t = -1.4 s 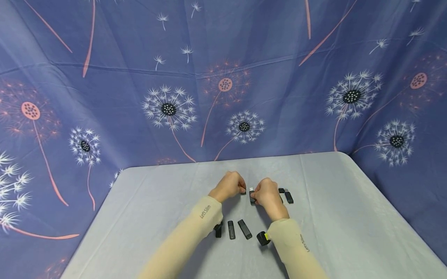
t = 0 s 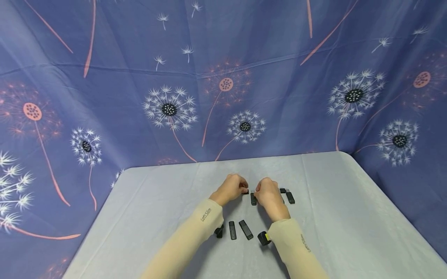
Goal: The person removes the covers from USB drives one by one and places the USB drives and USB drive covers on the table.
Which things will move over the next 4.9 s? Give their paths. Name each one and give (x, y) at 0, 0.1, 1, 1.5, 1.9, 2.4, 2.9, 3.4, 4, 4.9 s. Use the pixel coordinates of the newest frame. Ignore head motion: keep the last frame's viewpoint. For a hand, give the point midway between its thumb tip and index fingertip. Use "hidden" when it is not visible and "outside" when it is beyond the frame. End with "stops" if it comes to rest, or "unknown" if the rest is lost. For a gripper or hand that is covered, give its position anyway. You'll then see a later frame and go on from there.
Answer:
black USB drive: (247, 231) (247, 231) (247, 231) (247, 231) (247, 231) (247, 231) (247, 231) (247, 231) (247, 231) (263, 227)
black USB cap: (242, 222) (242, 222) (242, 222) (242, 222) (242, 222) (242, 222) (242, 222) (242, 222) (242, 224) (256, 222)
left hand: (253, 190) (252, 189) (247, 205) (231, 215) (222, 226) (215, 234) (224, 232) (239, 236) (249, 241) (251, 236)
right hand: (260, 196) (259, 194) (266, 202) (271, 212) (273, 219) (269, 221) (258, 221) (256, 230) (249, 237) (267, 235)

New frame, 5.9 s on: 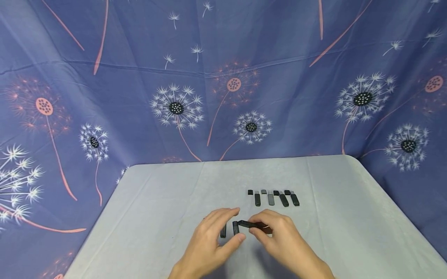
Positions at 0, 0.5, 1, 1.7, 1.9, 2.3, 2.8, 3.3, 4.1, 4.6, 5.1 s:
black USB drive: (251, 226) (252, 229) (253, 232) (253, 233) (253, 234) (254, 231) (255, 222) (258, 228) (256, 223) (260, 211) (261, 202)
black USB cap: (242, 222) (240, 228) (242, 231) (240, 229) (240, 230) (241, 227) (243, 219) (237, 218) (238, 217) (230, 209) (227, 204)
left hand: (246, 224) (251, 231) (252, 234) (250, 234) (250, 233) (251, 230) (252, 222) (247, 221) (244, 216) (236, 211) (233, 206)
right hand: (253, 230) (249, 234) (247, 237) (246, 240) (246, 240) (247, 237) (248, 228) (251, 232) (253, 229) (262, 214) (266, 206)

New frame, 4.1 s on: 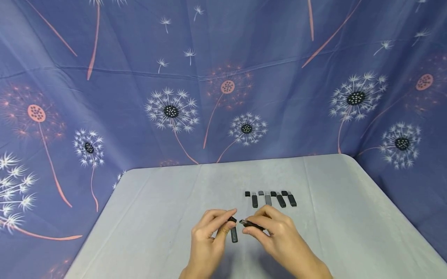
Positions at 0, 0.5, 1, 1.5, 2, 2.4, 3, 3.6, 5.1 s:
black USB drive: (251, 225) (255, 212) (256, 203) (253, 197) (252, 192) (253, 191) (253, 188) (249, 185) (242, 200)
black USB cap: (233, 219) (224, 212) (222, 206) (224, 198) (227, 194) (228, 192) (229, 186) (231, 184) (235, 194)
left hand: (239, 218) (231, 214) (228, 208) (229, 201) (231, 198) (233, 195) (234, 187) (237, 184) (241, 193)
right hand: (248, 230) (258, 216) (262, 208) (259, 201) (259, 195) (259, 192) (259, 189) (254, 186) (248, 201)

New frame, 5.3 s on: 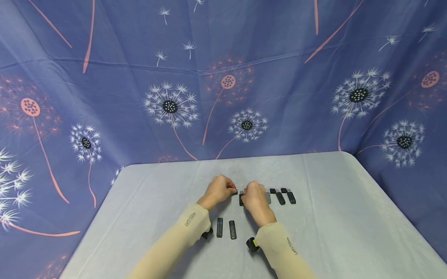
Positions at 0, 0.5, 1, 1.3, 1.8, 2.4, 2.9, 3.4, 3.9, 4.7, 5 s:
left hand: (240, 192) (242, 191) (241, 190) (241, 189) (237, 186) (237, 208) (231, 221) (225, 228) (217, 231) (209, 228) (210, 231)
right hand: (249, 199) (249, 198) (249, 199) (249, 197) (256, 189) (262, 206) (262, 222) (267, 218) (267, 224) (242, 230) (237, 232)

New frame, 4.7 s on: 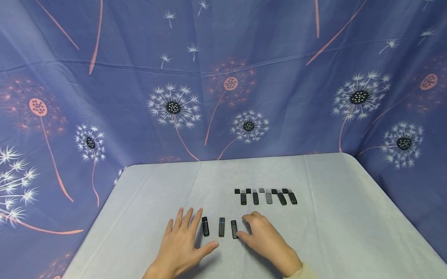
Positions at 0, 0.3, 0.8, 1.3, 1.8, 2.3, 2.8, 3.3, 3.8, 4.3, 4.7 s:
black USB drive: (234, 231) (234, 231) (234, 228) (234, 228) (234, 227) (243, 225) (251, 219) (255, 222) (253, 224) (251, 227) (251, 228)
black USB cap: (233, 222) (233, 222) (232, 222) (231, 223) (232, 222) (240, 218) (245, 213) (247, 217) (243, 221) (241, 224) (240, 226)
left hand: (212, 227) (212, 230) (215, 235) (216, 233) (218, 232) (222, 228) (234, 221) (248, 217) (256, 226) (255, 230) (254, 231)
right hand: (244, 230) (239, 231) (236, 231) (237, 235) (237, 235) (244, 232) (252, 223) (255, 226) (251, 229) (250, 232) (247, 232)

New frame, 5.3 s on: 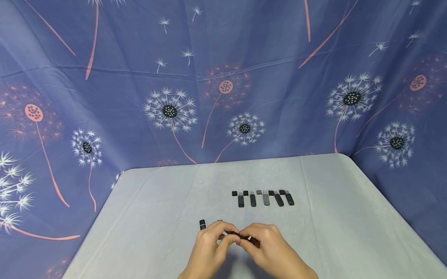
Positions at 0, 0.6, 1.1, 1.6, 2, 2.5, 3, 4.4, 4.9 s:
black USB drive: (245, 238) (246, 240) (246, 239) (248, 238) (249, 239) (250, 239) (249, 239) (250, 201) (243, 193)
black USB cap: (233, 233) (235, 234) (235, 234) (237, 233) (237, 233) (238, 233) (238, 233) (230, 213) (221, 198)
left hand: (245, 239) (245, 239) (246, 239) (247, 239) (248, 238) (248, 238) (246, 237) (236, 218) (226, 201)
right hand: (239, 244) (241, 246) (242, 246) (242, 245) (243, 245) (244, 244) (245, 244) (253, 205) (247, 196)

